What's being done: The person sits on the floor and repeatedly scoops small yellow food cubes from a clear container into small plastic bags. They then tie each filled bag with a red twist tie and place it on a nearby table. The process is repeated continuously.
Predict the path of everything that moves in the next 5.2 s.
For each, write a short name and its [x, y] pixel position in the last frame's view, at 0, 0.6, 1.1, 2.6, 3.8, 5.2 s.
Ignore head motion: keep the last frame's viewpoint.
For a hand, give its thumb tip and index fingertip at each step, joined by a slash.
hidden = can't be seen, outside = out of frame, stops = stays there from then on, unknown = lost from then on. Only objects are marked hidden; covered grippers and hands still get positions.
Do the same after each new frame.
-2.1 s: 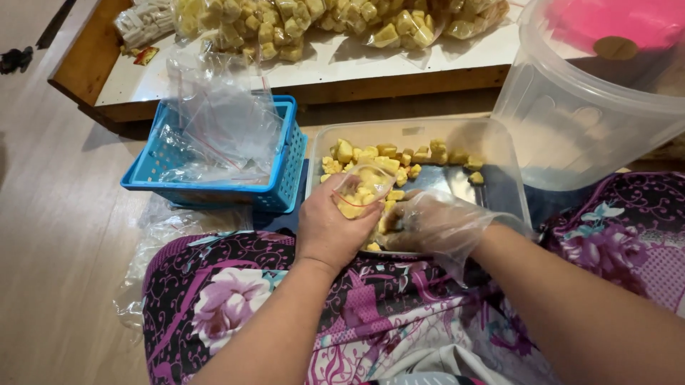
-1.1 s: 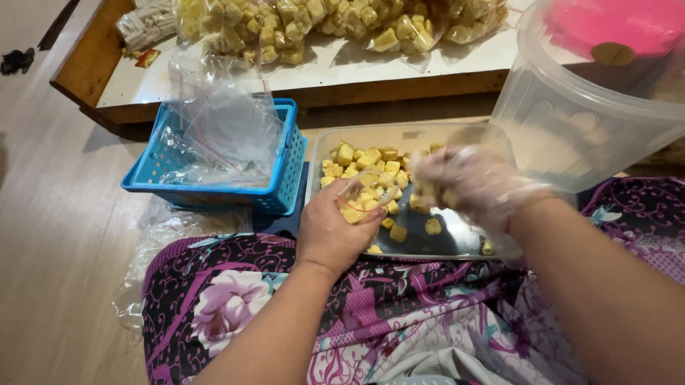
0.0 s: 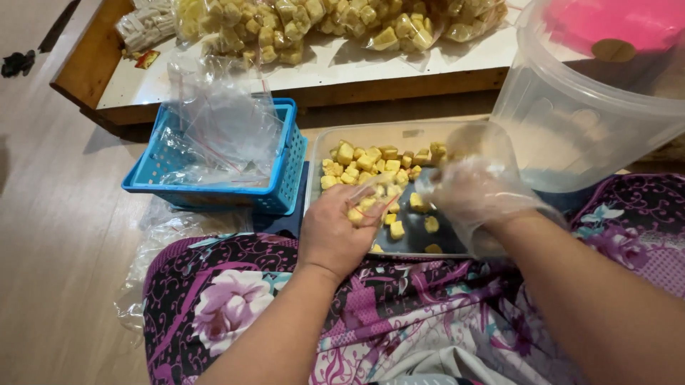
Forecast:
small clear zip bag with red seal: [372, 201] [373, 203] [365, 207] [369, 211] [369, 210] [390, 220]
left hand: [381, 207]/[373, 194] [383, 210]/[369, 192] [380, 219]/[373, 207] [409, 217]/[390, 182] [382, 195]/[369, 179] [375, 212]/[376, 207]
right hand: [402, 192]/[413, 186] [404, 189]/[414, 194] [371, 220]/[364, 197] [391, 186]/[388, 196] [389, 177]/[394, 177] [382, 185]/[391, 186]

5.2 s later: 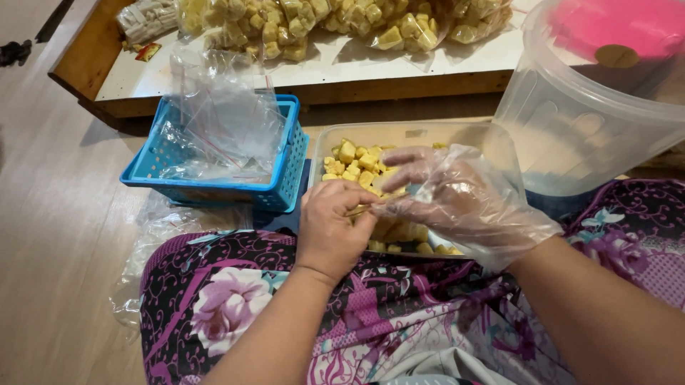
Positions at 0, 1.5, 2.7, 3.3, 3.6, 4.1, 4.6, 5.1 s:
small clear zip bag with red seal: [392, 220] [396, 206] [369, 190] [369, 193] [401, 132] [375, 169] [363, 140] outside
left hand: [377, 212]/[378, 207] [365, 188]/[355, 192] [383, 193]/[371, 184] [353, 183]/[350, 184] [343, 176]/[331, 169] [347, 183]/[342, 178] [344, 170]/[326, 151] [300, 136]/[287, 123]
right hand: [385, 185]/[393, 186] [416, 159]/[418, 172] [368, 188]/[376, 192] [356, 214]/[388, 192] [382, 167]/[422, 157] [361, 193]/[377, 176] [350, 156]/[369, 147] outside

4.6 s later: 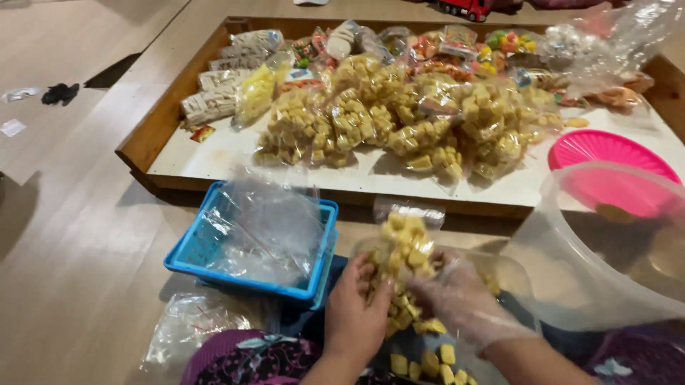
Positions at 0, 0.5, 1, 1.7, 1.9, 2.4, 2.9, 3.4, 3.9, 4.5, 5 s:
small clear zip bag with red seal: [405, 248] [448, 100] [429, 83] stops
small clear zip bag with red seal: hidden hidden hidden [276, 240] [276, 242] [274, 244] [406, 302] [432, 329] [427, 332] [434, 334] [427, 331]
left hand: [389, 283]/[370, 257] [351, 247]/[338, 230] [351, 241]/[327, 240] [312, 268]/[305, 269] [305, 273]/[308, 264] [296, 272]/[306, 265] [418, 288]/[407, 298] [441, 317]/[425, 322] [430, 327]/[423, 317] [429, 326]/[421, 321] [419, 330]/[413, 323]
right hand: [401, 283]/[415, 266] [440, 151]/[461, 129] [425, 157]/[419, 160] [405, 232]/[399, 230] [400, 241]/[395, 243] [403, 276]/[398, 275] [408, 318]/[409, 307] [440, 336]/[442, 337] [431, 342]/[435, 339] [452, 330]/[457, 348] [455, 351]/[444, 358]

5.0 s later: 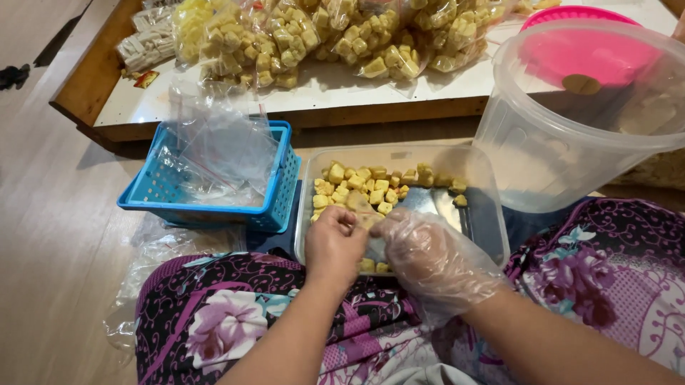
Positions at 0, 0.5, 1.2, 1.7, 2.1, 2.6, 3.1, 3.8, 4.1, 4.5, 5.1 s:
small clear zip bag with red seal: [368, 229] [381, 221] [389, 221] [375, 207] [370, 210] [362, 196] [365, 189] [374, 213] [370, 211] [370, 215] [358, 215]
left hand: [364, 233]/[359, 229] [378, 252]/[382, 245] [376, 225]/[389, 185] [369, 226]/[367, 186] [361, 225]/[356, 194] [366, 216]/[344, 176] [373, 204]/[350, 165] [375, 227]/[369, 195] [371, 232]/[357, 191] [372, 241]/[359, 199] [380, 233]/[357, 214]
right hand: [390, 237]/[381, 246] [387, 243]/[380, 254] [389, 244]/[384, 257] [349, 212]/[353, 210] [376, 181]/[374, 198] [373, 207]/[399, 165] [357, 227]/[349, 212] [389, 203]/[391, 193] [401, 195]/[397, 178] [369, 183]/[367, 182] [355, 197]/[361, 208]

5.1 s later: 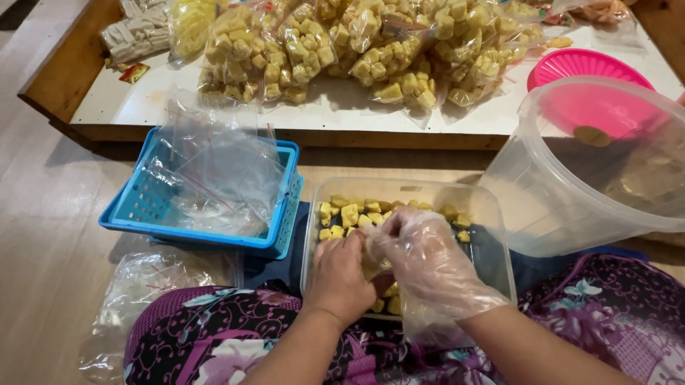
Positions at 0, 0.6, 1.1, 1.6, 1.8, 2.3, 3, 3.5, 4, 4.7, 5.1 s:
small clear zip bag with red seal: [374, 257] [374, 256] [374, 258] [375, 258] [376, 258] [372, 263] [377, 255] [373, 255] [371, 271] [386, 265] [385, 264]
left hand: [395, 277]/[371, 253] [377, 267]/[371, 253] [376, 271]/[370, 254] [379, 272]/[372, 254] [379, 276]/[372, 251] [389, 278]/[375, 256] [364, 274]/[380, 259] [342, 268]/[366, 233] [382, 279]/[378, 271] [397, 271]/[375, 241] [392, 272]/[375, 246]
right hand: [372, 237]/[378, 250] [401, 248]/[413, 224] [414, 304]/[419, 309] [425, 299]/[434, 295] [420, 252]/[419, 257] [371, 262]/[371, 271] [385, 236]/[383, 248] [387, 253]/[376, 258] [387, 252]/[386, 248] [397, 315]/[406, 300] [402, 313]/[416, 321]

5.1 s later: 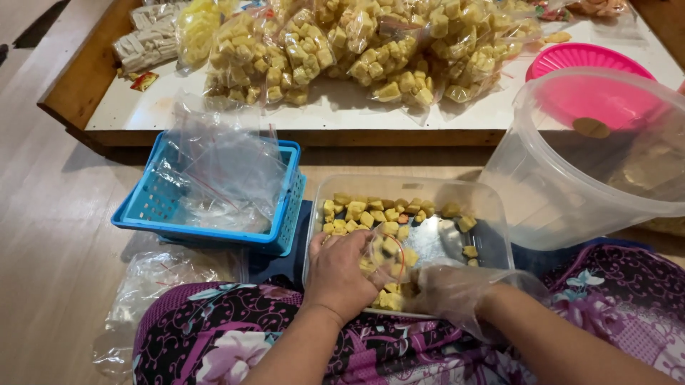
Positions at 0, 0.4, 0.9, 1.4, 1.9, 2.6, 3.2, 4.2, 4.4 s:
small clear zip bag with red seal: [384, 258] [385, 258] [386, 256] [373, 263] [374, 265] [370, 264] [371, 243] [372, 248] [367, 252]
handful of yellow food cubes: hidden hidden hidden hidden hidden hidden [387, 288] [383, 217] [370, 237]
left hand: [391, 265]/[374, 241] [389, 267]/[374, 241] [396, 271]/[375, 240] [379, 277]/[377, 256] [389, 291]/[382, 258] [368, 272]/[374, 276] [375, 253]/[361, 238] [384, 260]/[370, 253] [397, 259]/[369, 255]
right hand: [401, 305]/[415, 313] [400, 309]/[415, 313] [402, 226]/[407, 241] [382, 276]/[376, 265] [382, 274]/[386, 283] [389, 258]/[384, 260] [378, 272]/[382, 257] [364, 226]/[366, 233] [357, 244]/[366, 244]

